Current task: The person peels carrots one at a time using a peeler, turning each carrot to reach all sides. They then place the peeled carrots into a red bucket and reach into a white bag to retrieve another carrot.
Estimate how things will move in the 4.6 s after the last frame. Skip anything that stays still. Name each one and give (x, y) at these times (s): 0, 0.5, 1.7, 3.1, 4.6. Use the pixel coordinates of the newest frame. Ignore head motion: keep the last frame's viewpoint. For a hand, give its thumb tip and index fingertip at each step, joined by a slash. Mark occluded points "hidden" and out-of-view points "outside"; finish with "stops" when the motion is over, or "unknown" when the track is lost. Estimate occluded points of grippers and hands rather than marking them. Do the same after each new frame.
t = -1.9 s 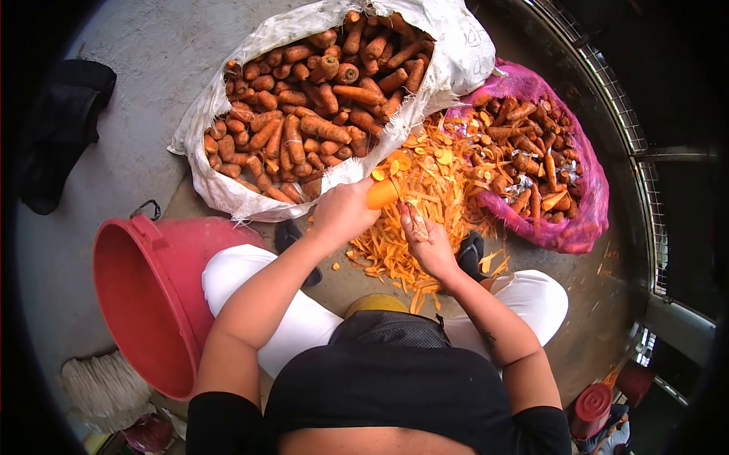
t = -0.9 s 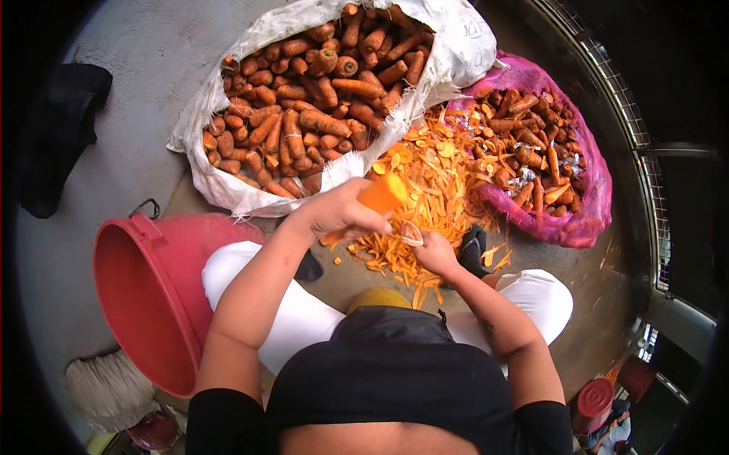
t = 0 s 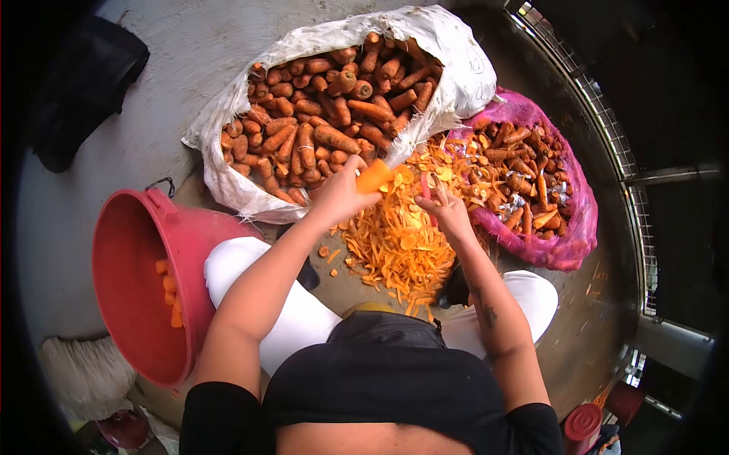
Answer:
peeled carrot: (370, 180) (119, 223) hidden hidden hidden
large thick carrot: hidden hidden hidden (381, 197) (412, 223)
pink-handled knife: (426, 188) (421, 195) (415, 202) (453, 195) (493, 171)
white loop-handled peeler: (441, 193) (429, 200) (426, 203) (463, 203) (490, 174)
left hand: (380, 190)/(365, 165) (123, 209)/(124, 212) (298, 146)/(290, 151) (369, 164)/(402, 186) (424, 248)/(421, 214)
right hand: (417, 198)/(421, 195) (415, 204)/(420, 216) (414, 210)/(424, 215) (449, 204)/(452, 207) (484, 180)/(489, 175)

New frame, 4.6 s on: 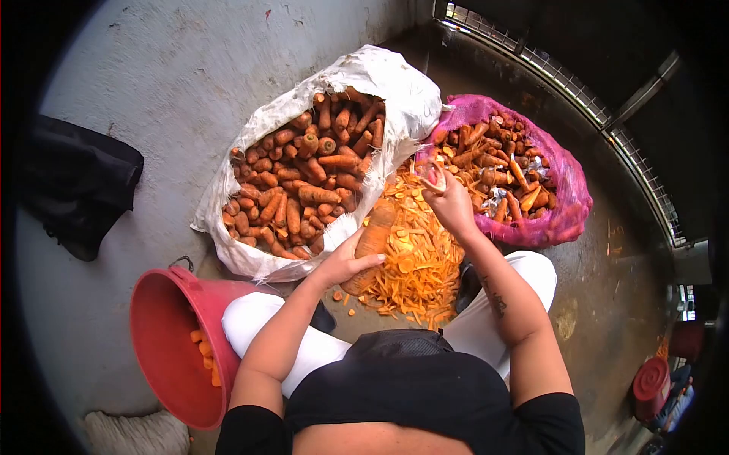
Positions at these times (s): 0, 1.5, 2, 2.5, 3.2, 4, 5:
large thick carrot: (372, 241) (346, 212) (349, 221) (336, 218) (357, 237) stops
pink-handled knife: (432, 174) (384, 210) (387, 214) (412, 205) (371, 246) stops
white loop-handled peeler: (431, 177) (399, 226) (403, 225) (423, 210) (396, 256) (399, 262) (396, 256)
left hand: (384, 257)/(382, 233) (342, 232)/(331, 205) (352, 247)/(340, 217) (322, 199)/(353, 200) (344, 218)/(372, 218) (341, 214)/(364, 217) (343, 219)/(366, 221)
right hand: (426, 185)/(432, 179) (386, 221)/(391, 235) (387, 224)/(387, 229) (407, 209)/(407, 200) (386, 254)/(389, 247) (388, 257)/(394, 246) (386, 254)/(394, 250)

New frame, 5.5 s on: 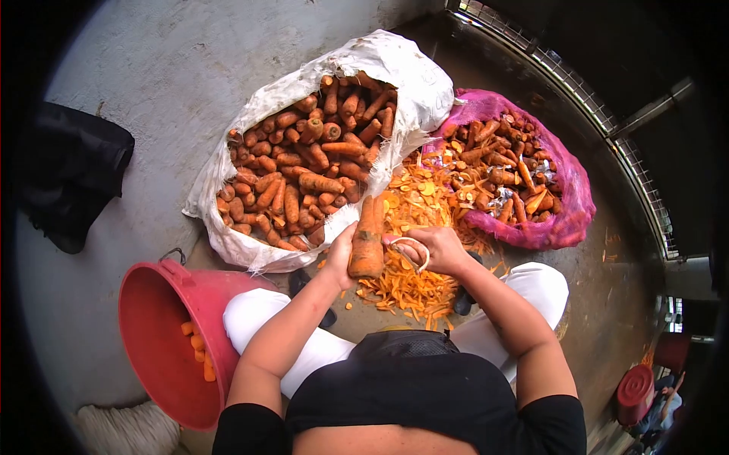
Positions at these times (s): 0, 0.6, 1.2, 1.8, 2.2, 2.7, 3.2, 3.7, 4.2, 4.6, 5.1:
large thick carrot: (368, 238) (370, 246) (382, 257) (367, 238) (373, 241) (378, 249) (370, 232) (372, 234) (374, 243) (373, 236) (373, 234)
pink-handled knife: (387, 239) (432, 213) (402, 229) (386, 233) (390, 235) (429, 212) (388, 235) (389, 238) (416, 207) (387, 242) (389, 244)
white loop-handled peeler: (410, 253) (441, 199) (405, 227) (405, 244) (408, 247) (436, 218) (409, 246) (405, 249) (423, 211) (407, 250) (410, 251)
left hand: (360, 221)/(382, 226) (360, 227)/(381, 236) (375, 231)/(395, 243) (355, 222)/(380, 231) (361, 224)/(384, 236) (371, 232)/(391, 248) (358, 217)/(380, 223) (364, 217)/(385, 226) (363, 225)/(385, 234) (363, 219)/(383, 224) (366, 219)/(385, 223)
right hand: (400, 251)/(411, 245) (432, 200)/(427, 225) (390, 242)/(407, 228) (396, 243)/(400, 241) (401, 246)/(406, 243) (428, 218)/(431, 218) (401, 245)/(404, 242) (401, 248)/(401, 240) (413, 208)/(407, 205) (400, 251)/(406, 250) (404, 254)/(411, 251)

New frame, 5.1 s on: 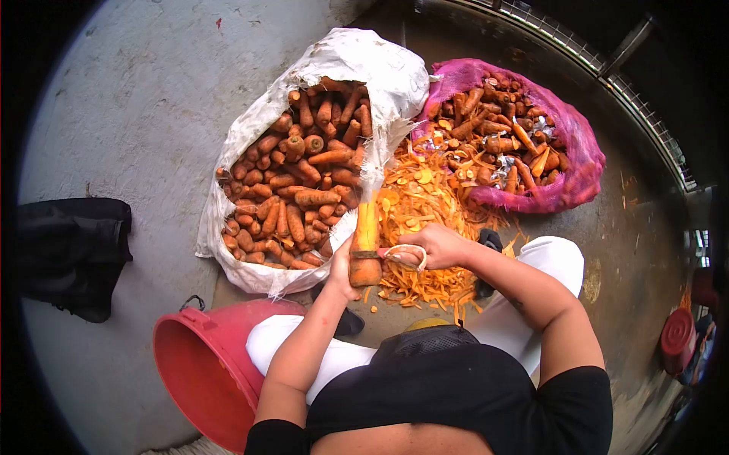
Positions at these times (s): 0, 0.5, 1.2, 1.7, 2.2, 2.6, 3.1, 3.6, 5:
pink-handled knife: (383, 253) (383, 242) (408, 198) (387, 238) (382, 240) (390, 227) (384, 226) (386, 231) (391, 224)
white loop-handled peeler: (406, 256) (401, 248) (416, 203) (406, 245) (401, 249) (405, 235) (404, 232) (405, 238) (408, 232)
right hand: (399, 261)/(407, 254) (397, 250)/(404, 246) (412, 208)/(421, 206) (398, 249)/(402, 242) (395, 252)/(402, 243) (400, 238)/(403, 231) (396, 232)/(397, 227) (398, 239)/(400, 232) (402, 235)/(403, 228)

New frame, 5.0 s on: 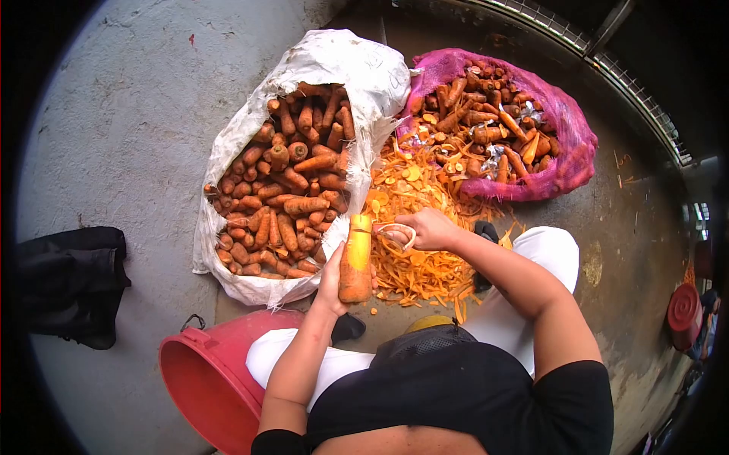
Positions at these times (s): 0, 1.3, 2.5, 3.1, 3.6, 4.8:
large thick carrot: (357, 259) (354, 245) (344, 232) (325, 234) (341, 236) (327, 235)
pink-handled knife: (378, 229) (378, 226) (361, 231) (394, 217) (361, 233) (404, 235)
white loop-handled peeler: (396, 235) (403, 230) (390, 245) (405, 219) (387, 246) (413, 235)
left hand: (341, 241)/(369, 247) (368, 260)/(360, 246) (360, 249)/(353, 234) (339, 249)/(334, 228) (356, 251)/(351, 240) (343, 248)/(336, 230)
right hand: (389, 240)/(392, 232) (390, 234)/(386, 229) (377, 244)/(388, 237) (396, 222)/(402, 221) (375, 246)/(385, 241) (401, 236)/(411, 241)

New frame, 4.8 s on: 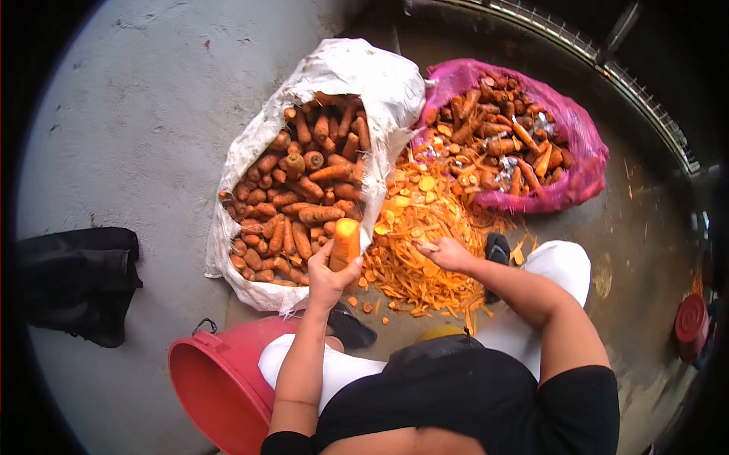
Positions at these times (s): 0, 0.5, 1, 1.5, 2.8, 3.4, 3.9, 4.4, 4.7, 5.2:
large thick carrot: (344, 247) (349, 247) (359, 250) (340, 247) (338, 251) (348, 253) (331, 261) (341, 264) (353, 264) (355, 263)
pink-handled knife: (418, 247) (386, 231) (381, 243) (412, 242) (405, 240) (367, 255) (412, 226) (410, 236) (431, 236) (440, 244)
white loop-handled peeler: (427, 247) (408, 241) (404, 253) (423, 243) (417, 244) (394, 268) (420, 225) (419, 237) (428, 237) (411, 210)
left hand: (360, 260)/(353, 242) (361, 259)/(357, 241) (373, 262)/(368, 245) (358, 259)/(351, 241) (354, 260)/(346, 242) (365, 264)/(358, 253) (336, 267)/(342, 244) (319, 245)/(352, 240) (331, 244)/(363, 246) (333, 246)/(363, 248)
right hand: (416, 248)/(425, 253) (396, 245)/(400, 242) (394, 256)/(395, 251) (411, 244)/(420, 247) (406, 245)/(411, 246) (383, 271)/(395, 266) (409, 226)/(420, 246) (412, 243)/(424, 245) (436, 243)/(446, 237) (410, 225)/(421, 203)

